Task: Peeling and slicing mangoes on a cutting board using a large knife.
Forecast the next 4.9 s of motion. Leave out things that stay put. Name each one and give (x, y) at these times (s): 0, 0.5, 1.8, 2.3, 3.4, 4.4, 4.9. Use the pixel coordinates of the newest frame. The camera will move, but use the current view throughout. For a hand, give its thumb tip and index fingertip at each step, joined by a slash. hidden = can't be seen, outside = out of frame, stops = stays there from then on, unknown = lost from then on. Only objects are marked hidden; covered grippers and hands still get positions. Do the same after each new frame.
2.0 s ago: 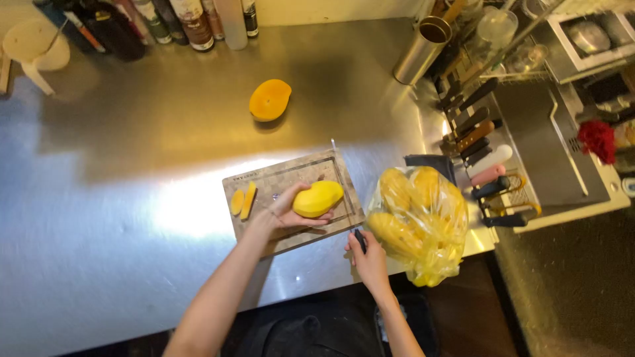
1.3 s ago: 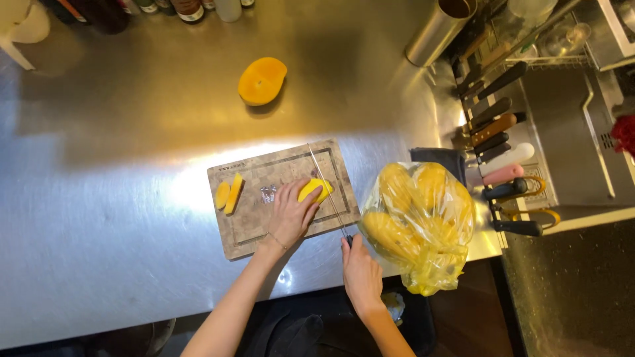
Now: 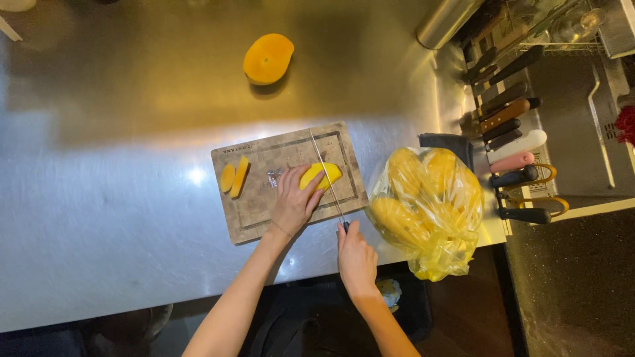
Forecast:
large serrated knife: (331, 188) (327, 178) (329, 183) (325, 193) (320, 194) (316, 187) (315, 197)
left hand: (322, 192)/(322, 172) (320, 194)/(319, 174) (316, 196)/(313, 175) (314, 197)/(314, 176) (309, 198)/(308, 178) (307, 200)/(305, 180) (303, 200)/(304, 182)
right hand: (338, 227)/(353, 233) (332, 216)/(345, 220) (333, 222)/(347, 227) (331, 235)/(345, 240) (325, 235)/(340, 241) (320, 222)/(334, 226) (320, 241)/(336, 246)

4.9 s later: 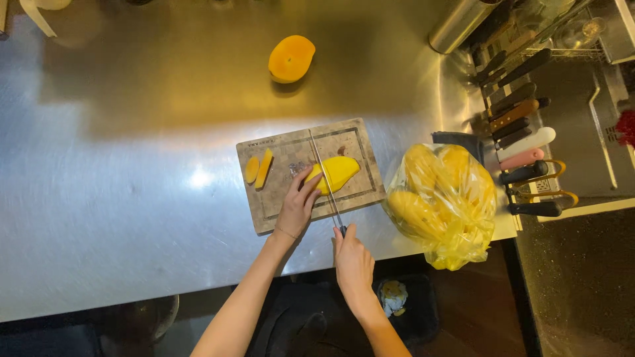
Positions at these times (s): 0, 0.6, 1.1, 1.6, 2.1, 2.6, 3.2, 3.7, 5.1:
large serrated knife: (329, 189) (325, 185) (326, 191) (323, 189) (322, 190) (320, 190) (322, 187) (409, 154) (412, 113)
peeled mango half: (332, 175) (333, 175) (336, 178) (335, 177) (334, 179) (334, 176) (338, 178) (334, 175) (291, 164)
mango piece with skin: (291, 60) (291, 60) (291, 60) (291, 60) (291, 60) (291, 60) (291, 60) (291, 60) (332, 99)
left hand: (318, 191)/(320, 174) (318, 192)/(318, 175) (314, 191)/(312, 178) (314, 191)/(314, 177) (312, 192)/(311, 182) (309, 195)/(311, 181) (310, 194)/(311, 184) (361, 179)/(363, 171) (326, 73)/(349, 95)
right hand: (334, 232)/(349, 237) (328, 218)/(341, 223) (331, 229)/(345, 236) (327, 225)/(340, 232) (324, 219)/(338, 223) (324, 228)/(338, 234) (328, 224)/(340, 228) (407, 190)/(404, 195) (389, 157)/(388, 154)

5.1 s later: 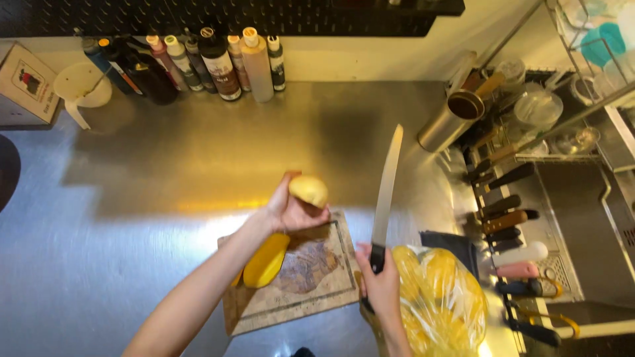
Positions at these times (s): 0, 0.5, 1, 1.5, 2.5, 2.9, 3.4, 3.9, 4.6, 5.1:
large serrated knife: (384, 211) (348, 210) (336, 194) (323, 207) (313, 227) (308, 222) (315, 231) stops
mango piece with skin: (309, 191) (319, 240) (314, 236) (309, 241) (309, 237) (310, 234) stops
left hand: (302, 169)/(324, 189) (312, 219)/(341, 235) (302, 217)/(333, 245) (315, 242)/(300, 224) (315, 238)/(299, 221) stops
right hand: (359, 254)/(360, 251) (340, 248)/(341, 244) (325, 246)/(339, 231) (322, 257)/(338, 247) (337, 276)/(348, 248) (332, 265)/(344, 240) (337, 274)/(350, 248) (340, 274)/(350, 254) (337, 272)/(348, 255) (333, 268)/(343, 252)

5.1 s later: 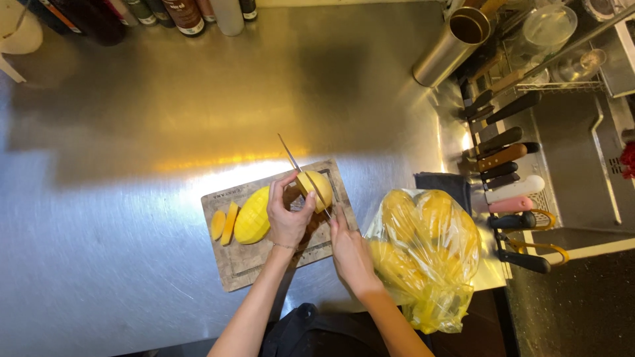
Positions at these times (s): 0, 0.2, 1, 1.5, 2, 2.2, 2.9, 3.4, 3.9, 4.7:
large serrated knife: (314, 188) (315, 188) (314, 199) (320, 215) (410, 295) (503, 302) outside (409, 193) (396, 165) (262, 225)
mango piece with skin: (315, 190) (315, 192) (315, 192) (326, 196) (321, 208) (362, 225) (362, 225) (344, 195) (358, 210) (299, 185)
mango pit slice: hidden hidden hidden (330, 188) (334, 182) (340, 180) outside hidden hidden hidden
left hand: (313, 191)/(297, 173) (313, 191)/(296, 173) (312, 189)/(299, 168) (340, 205)/(326, 161) (326, 207)/(321, 162) (358, 191)/(343, 172) outside (339, 211)/(320, 168) (348, 223)/(326, 169) (272, 154)/(296, 149)
right hand: (332, 222)/(341, 204) (332, 223)/(341, 203) (328, 231)/(338, 207) (335, 252)/(348, 225) (433, 335)/(433, 320) outside/(484, 355) outside (400, 228)/(389, 226) (360, 201)/(359, 205) (327, 250)/(324, 214)

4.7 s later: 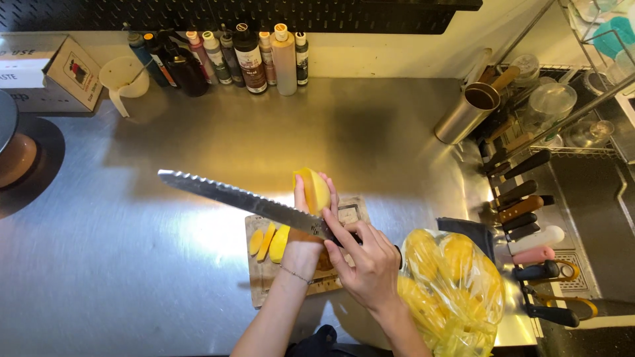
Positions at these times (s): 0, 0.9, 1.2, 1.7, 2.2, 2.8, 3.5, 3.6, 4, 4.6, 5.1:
large serrated knife: (283, 214) (269, 209) (270, 204) (275, 199) (272, 196) (274, 195) (285, 182) (290, 183) (310, 181) (329, 204) (238, 232)
mango piece with skin: (313, 193) (314, 205) (313, 204) (318, 210) (320, 216) (327, 237) (332, 257) (335, 263) (322, 252) (265, 220) (277, 205)
narrow mango peel strip: hidden hidden hidden hidden hidden hidden (345, 251) (352, 258) (352, 243) (336, 228) (327, 224)
left hand: (296, 177)/(315, 175) (298, 180)/(322, 185) (295, 178)/(322, 184) (298, 178)/(323, 185) (301, 182)/(332, 192) (319, 200)/(347, 208) (333, 223)/(355, 229) (339, 233)/(362, 236) (341, 224)/(352, 226) (251, 201)/(276, 203) (277, 192)/(290, 181)
right hand: (329, 241)/(328, 211) (335, 245)/(335, 210) (336, 246)/(338, 211) (342, 242)/(344, 207) (343, 241)/(344, 204) (348, 239)/(347, 202) (358, 233)/(360, 195) (363, 232)/(362, 195) (361, 224)/(356, 200) (352, 240)/(346, 221) (299, 265)/(295, 233)

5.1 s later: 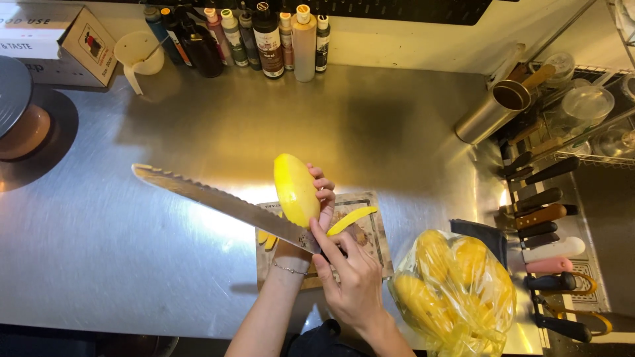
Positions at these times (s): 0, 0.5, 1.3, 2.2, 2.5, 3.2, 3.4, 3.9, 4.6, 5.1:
large serrated knife: (256, 216) (249, 219) (257, 208) (255, 204) (257, 200) (275, 186) (285, 182) (298, 185) (342, 167) (294, 217)
mango piece with skin: (297, 191) (293, 192) (302, 194) (304, 210) (309, 213) (315, 223) (322, 229) (323, 242) (323, 239) (298, 214)
wide mango peel strip: hidden hidden hidden hidden hidden (334, 223) (342, 230) (363, 242) (356, 239) (328, 249)
left hand: (295, 177)/(309, 167) (294, 179)/(304, 168) (305, 177)/(319, 164) (316, 187)/(328, 181) (323, 189)/(336, 189) (330, 193)/(347, 190) (329, 200)/(350, 196) (336, 209)/(354, 202) (324, 209)/(352, 232) (285, 192)/(318, 193)
right hand: (316, 255)/(315, 222) (319, 253)/(315, 224) (332, 244)/(329, 214) (337, 237)/(331, 201) (339, 232)/(335, 197) (354, 220)/(352, 182) (362, 218)/(360, 178) (379, 226)/(368, 196) (381, 219)/(378, 215) (344, 255)/(347, 225)

